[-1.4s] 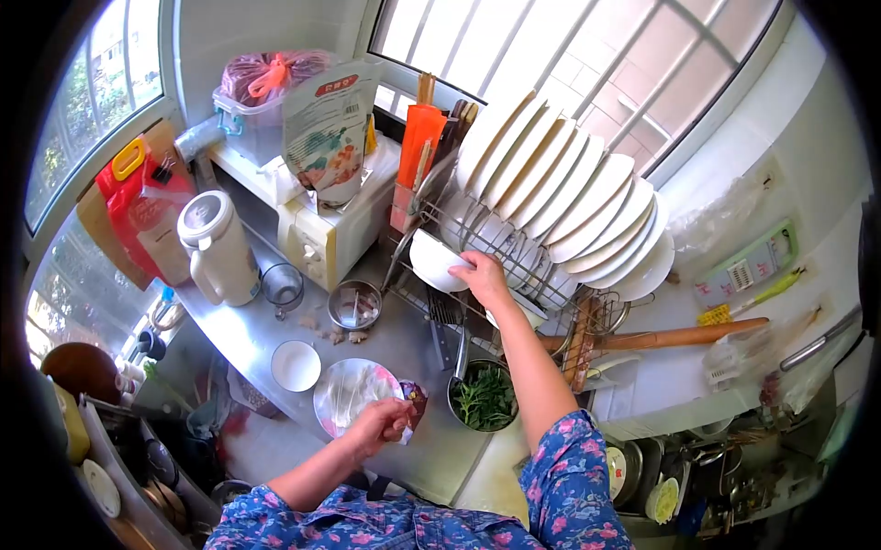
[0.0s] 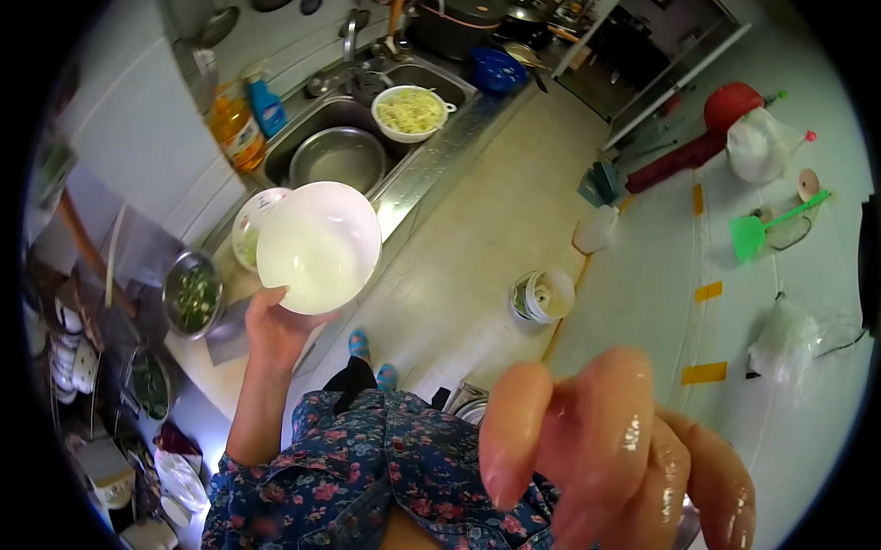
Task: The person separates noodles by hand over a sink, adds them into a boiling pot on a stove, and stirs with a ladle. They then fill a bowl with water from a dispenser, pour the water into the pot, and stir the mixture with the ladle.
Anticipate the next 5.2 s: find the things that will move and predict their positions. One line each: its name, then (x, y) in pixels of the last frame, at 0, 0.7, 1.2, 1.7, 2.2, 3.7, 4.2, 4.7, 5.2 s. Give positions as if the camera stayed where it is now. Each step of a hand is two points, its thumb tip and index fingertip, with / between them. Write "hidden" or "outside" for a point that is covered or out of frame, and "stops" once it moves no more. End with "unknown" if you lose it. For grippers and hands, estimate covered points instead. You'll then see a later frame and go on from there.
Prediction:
white bowl: (319, 247) (446, 68) (610, 63) (620, 48) (635, 43) (633, 28) (645, 32) (658, 40) (668, 45)
left hand: (279, 289)/(300, 256) (400, 123)/(412, 115) (571, 89)/(564, 85) (599, 65)/(597, 67) (619, 55)/(613, 57) (623, 31)/(620, 34) (637, 35)/(637, 35) (649, 44)/(650, 42) (660, 48)/(659, 48)
right hand: outside (666, 72)/(673, 43) (694, 67)/(697, 55) (668, 36)/(669, 29) (646, 57)/(646, 54) (630, 38)/(628, 41) (643, 42)/(641, 46) (655, 49)/(653, 52) (664, 54)/(663, 56)

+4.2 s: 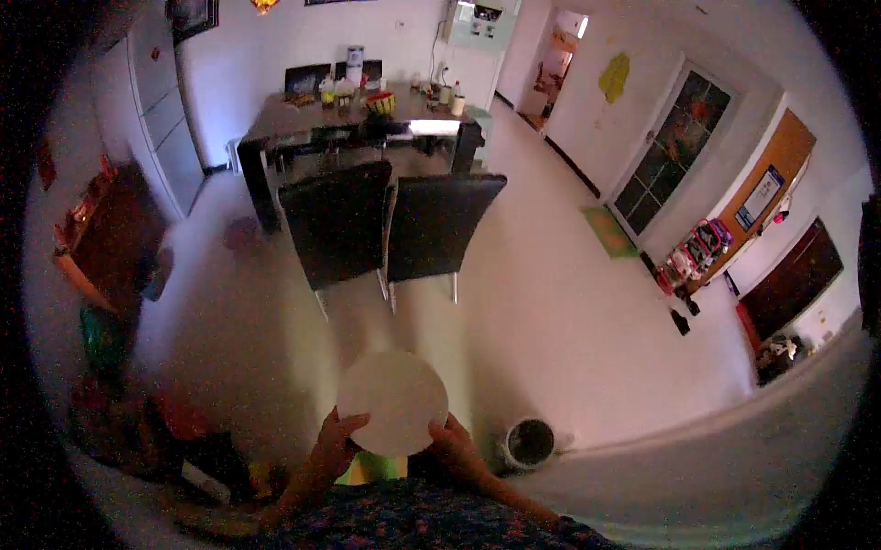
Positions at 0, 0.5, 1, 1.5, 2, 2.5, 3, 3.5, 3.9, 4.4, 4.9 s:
white bowl: (392, 401) (446, 245) (485, 199) (550, 179) (580, 156) (560, 132) (536, 89) (511, 54) (487, 43) stops
left hand: (369, 429)/(361, 403) (434, 272)/(433, 246) (480, 204)/(471, 198) (532, 181)/(533, 180) (574, 156)/(571, 160) (560, 130)/(556, 135) (533, 83)/(531, 91) (509, 51)/(506, 55) (484, 41)/(483, 45) stops
right hand: (426, 428)/(426, 411) (473, 256)/(465, 262) (509, 214)/(500, 214) (568, 186)/(561, 192) (595, 162)/(587, 169) (572, 140)/(568, 145) (549, 95)/(544, 97) (521, 55)/(518, 54) (492, 39)/(490, 37) (485, 33)/(482, 33) (490, 28)/(486, 27)

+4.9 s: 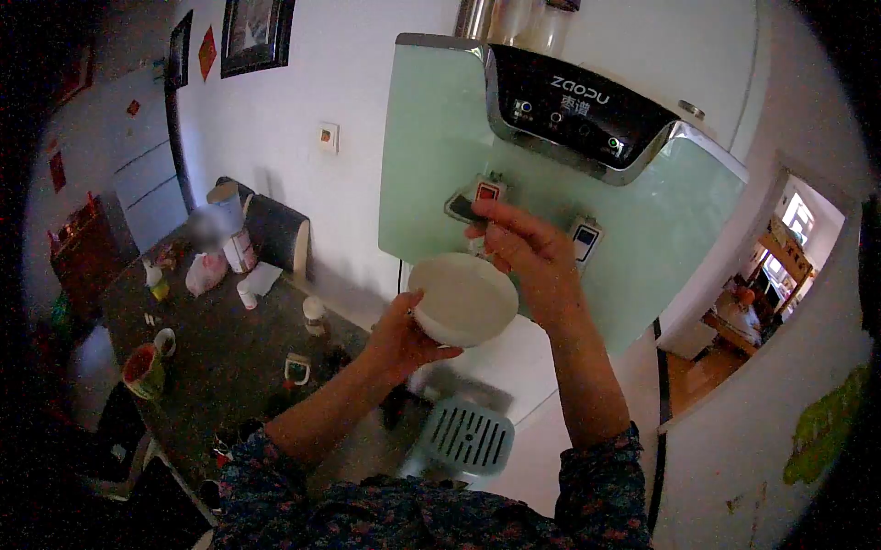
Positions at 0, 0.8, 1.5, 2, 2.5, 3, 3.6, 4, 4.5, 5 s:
left hand: (415, 292)/(443, 296) (414, 291)/(441, 304) (411, 298)/(438, 312) stops

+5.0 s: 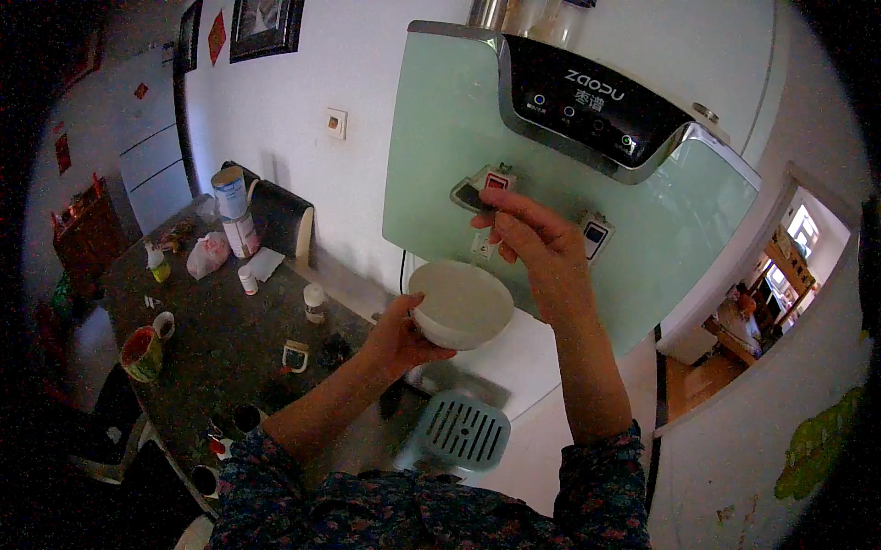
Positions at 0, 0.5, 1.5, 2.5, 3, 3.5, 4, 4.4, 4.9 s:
white bowl: (460, 304) (460, 305) (459, 310) (458, 313) (458, 314) (454, 318) (452, 317) (446, 338) (318, 516)
black lever of the red-marked dispenser tap: (472, 198) (471, 198) (470, 200) (470, 198) (469, 199) (464, 206) (474, 238) (485, 253) (485, 253)
left hand: (418, 295)/(437, 302) (415, 299)/(439, 303) (417, 300)/(437, 306) (415, 305)/(440, 311) (414, 307)/(438, 313) (412, 312)/(433, 316) (414, 313)/(437, 313) (403, 346)/(431, 341) outside/(304, 529)
right hand: (503, 219)/(489, 195) (503, 219)/(488, 195) (501, 221)/(487, 199) (501, 230)/(492, 199) (498, 234)/(493, 202) (497, 237)/(490, 208) (480, 277)/(481, 251) (505, 328)/(513, 299) (385, 506)/(366, 486)

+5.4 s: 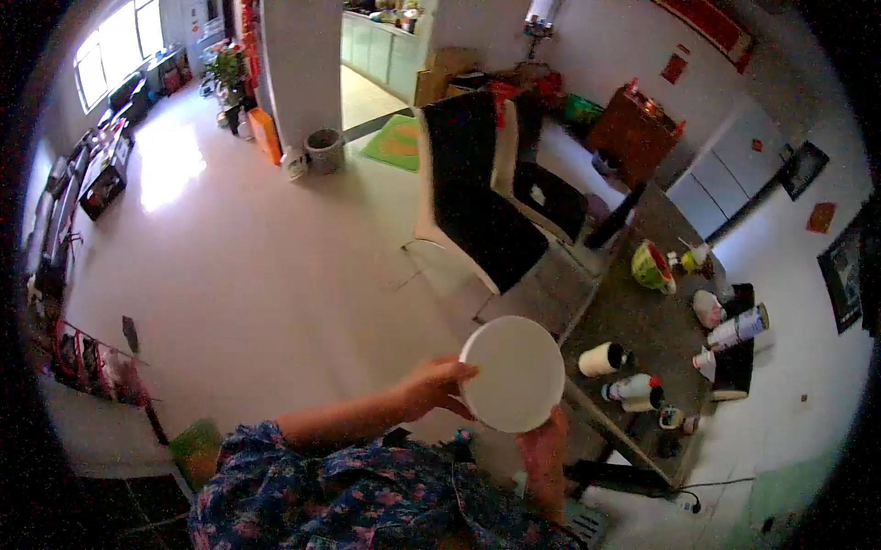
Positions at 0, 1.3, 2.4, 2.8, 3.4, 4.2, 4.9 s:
white bowl: (511, 373) (337, 83) (372, 35) (369, 33) (369, 33) stops
left hand: (477, 368)/(487, 376) (315, 83)/(322, 93) (363, 38)/(364, 40) (361, 37)/(360, 38) (361, 37)/(361, 38) (365, 37)/(364, 40) (370, 34)/(369, 35)
right hand: (560, 405)/(543, 388) (362, 80)/(356, 90) (387, 32)/(389, 38) stops

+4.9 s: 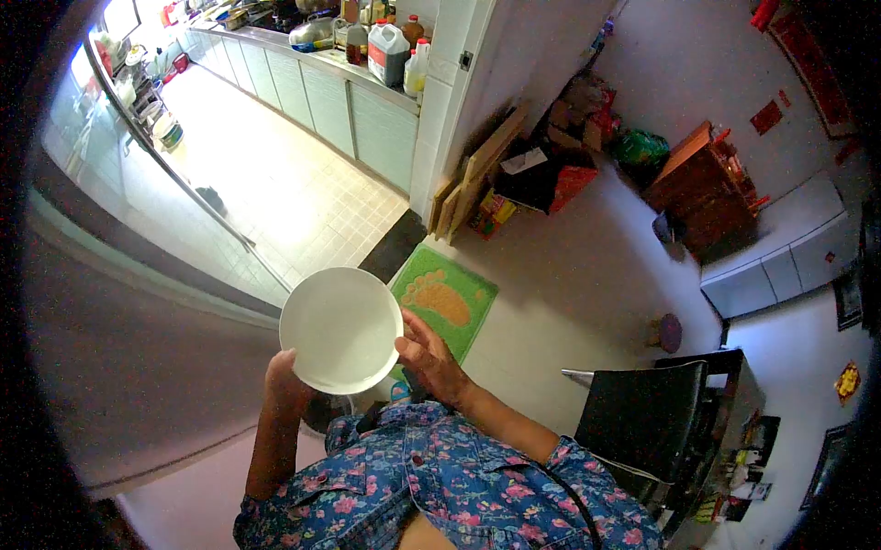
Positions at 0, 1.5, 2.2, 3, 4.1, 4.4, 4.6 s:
white bowl: (341, 330) (348, 127) (277, 43) outside outside stops
left hand: (331, 363)/(325, 349) (321, 140)/(336, 151) (255, 49)/(267, 58) outside outside outside outside
right hand: (399, 340)/(392, 311) (391, 107)/(376, 120) (301, 29)/(298, 45) (283, 9)/(283, 16) (282, 1)/(287, 8) stops

